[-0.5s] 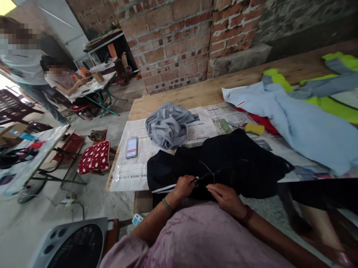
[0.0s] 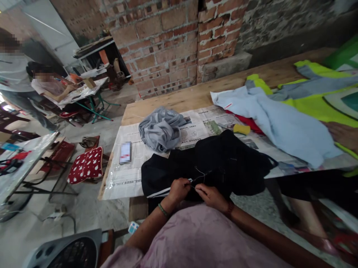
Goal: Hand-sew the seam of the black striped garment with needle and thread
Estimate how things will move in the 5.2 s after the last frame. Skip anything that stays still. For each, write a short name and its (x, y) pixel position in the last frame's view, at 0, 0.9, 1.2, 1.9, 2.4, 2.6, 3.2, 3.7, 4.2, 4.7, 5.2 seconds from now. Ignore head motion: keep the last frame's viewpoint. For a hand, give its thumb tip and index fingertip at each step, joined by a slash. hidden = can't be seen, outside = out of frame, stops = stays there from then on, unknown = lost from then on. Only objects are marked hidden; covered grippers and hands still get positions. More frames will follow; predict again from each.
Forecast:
left hand: (188, 186)/(192, 187) (190, 185)/(192, 186) (189, 185)/(192, 185) (190, 186)/(192, 185) (187, 183)/(190, 188) (188, 183)/(190, 188) (182, 172)/(189, 168) (183, 178)/(186, 176) (177, 173)/(182, 170) (184, 179)/(186, 173) (186, 183)/(187, 183)

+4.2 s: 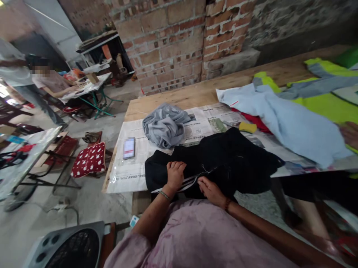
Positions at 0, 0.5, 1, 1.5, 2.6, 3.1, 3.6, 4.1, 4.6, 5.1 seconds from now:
sewing needle with thread: (199, 176) (197, 178) (196, 179) (195, 180) (195, 178) (196, 179) (191, 174) (190, 173) (189, 173) (189, 171)
left hand: (181, 169)/(187, 166) (189, 174)/(191, 169) (191, 178)/(192, 179) (190, 180)/(191, 180) (194, 184)/(194, 178) (192, 180)/(193, 178) (191, 180)/(194, 180) (190, 179)/(192, 179) (189, 178)/(191, 176) (183, 178)/(187, 174)
right hand: (198, 182)/(198, 186) (198, 182)/(198, 186) (197, 183)/(197, 187) (197, 184)/(196, 187) (197, 180)/(198, 185) (198, 183)/(200, 189) (200, 179)/(199, 183) (189, 173)/(191, 175) (188, 169)/(188, 168) (188, 167)/(189, 167)

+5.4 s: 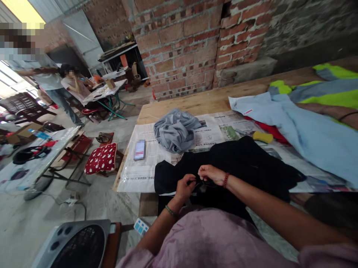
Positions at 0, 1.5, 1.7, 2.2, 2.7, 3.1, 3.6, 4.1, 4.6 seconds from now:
black garment with white stripes: (227, 169) (227, 169) (227, 169) (227, 170) (225, 175) (224, 176) (225, 176) (226, 176) (228, 172)
sewing needle with thread: (199, 176) (200, 178) (200, 178) (197, 169) (193, 149) (208, 135) (206, 137) (204, 165) (209, 170)
left hand: (194, 183)/(197, 180) (199, 184)/(203, 186) (201, 183)/(203, 186) (200, 185)/(202, 187) (195, 186)/(198, 186) (194, 185)/(197, 186) stops
right hand: (199, 174)/(200, 174) (199, 176)/(200, 175) (199, 176)/(200, 175) (197, 164)/(199, 165) (195, 150)/(192, 150) (213, 135)/(206, 137) (212, 135)/(207, 136) (207, 164)/(203, 166) (211, 178)/(210, 179)

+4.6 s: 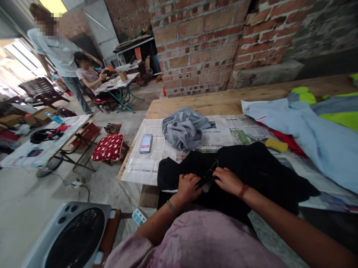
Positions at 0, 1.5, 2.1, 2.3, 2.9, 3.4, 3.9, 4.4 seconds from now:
left hand: (200, 187)/(201, 181) (190, 172)/(191, 173) (205, 178)/(207, 177) (197, 179)/(197, 175) (170, 174)/(173, 172) (158, 182)/(158, 174) (159, 166)/(155, 160) (168, 158)/(164, 149)

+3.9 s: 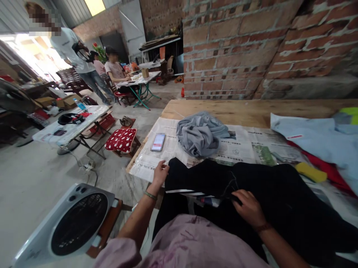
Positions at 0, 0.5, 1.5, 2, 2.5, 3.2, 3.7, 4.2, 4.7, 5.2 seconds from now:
sewing needle with thread: (232, 188) (232, 187) (231, 188) (232, 186) (234, 181) (235, 186) (228, 192) (249, 180) (249, 165) (274, 153)
left hand: (168, 166)/(165, 160) (180, 159)/(177, 150) (168, 184)/(171, 176) (207, 208)/(210, 187) (220, 200)/(209, 175) (171, 169)/(179, 159) (169, 166)/(173, 157) (206, 184)/(207, 183) (212, 194)/(211, 186) (214, 194)/(213, 176)
right hand: (233, 196)/(231, 194) (234, 196)/(231, 194) (234, 196)/(230, 194) (234, 192)/(230, 192) (233, 184)/(233, 188) (233, 189)/(239, 196) (230, 194)/(230, 196) (252, 187)/(244, 184) (264, 151)/(266, 150) (313, 140)/(316, 137)

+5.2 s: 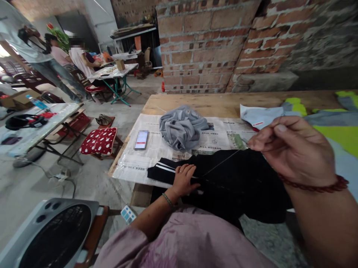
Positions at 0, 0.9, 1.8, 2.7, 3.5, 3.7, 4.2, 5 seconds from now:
sewing needle with thread: (246, 143) (205, 160) (198, 174) stops
left hand: (199, 186)/(197, 169) (194, 177)/(197, 177) stops
right hand: (275, 129)/(277, 126) (208, 161)/(205, 163) (202, 174)/(200, 178) (201, 174)/(198, 178) (201, 172)/(196, 175) (199, 171)/(194, 170) (198, 173)/(196, 166) (196, 168)/(197, 171)

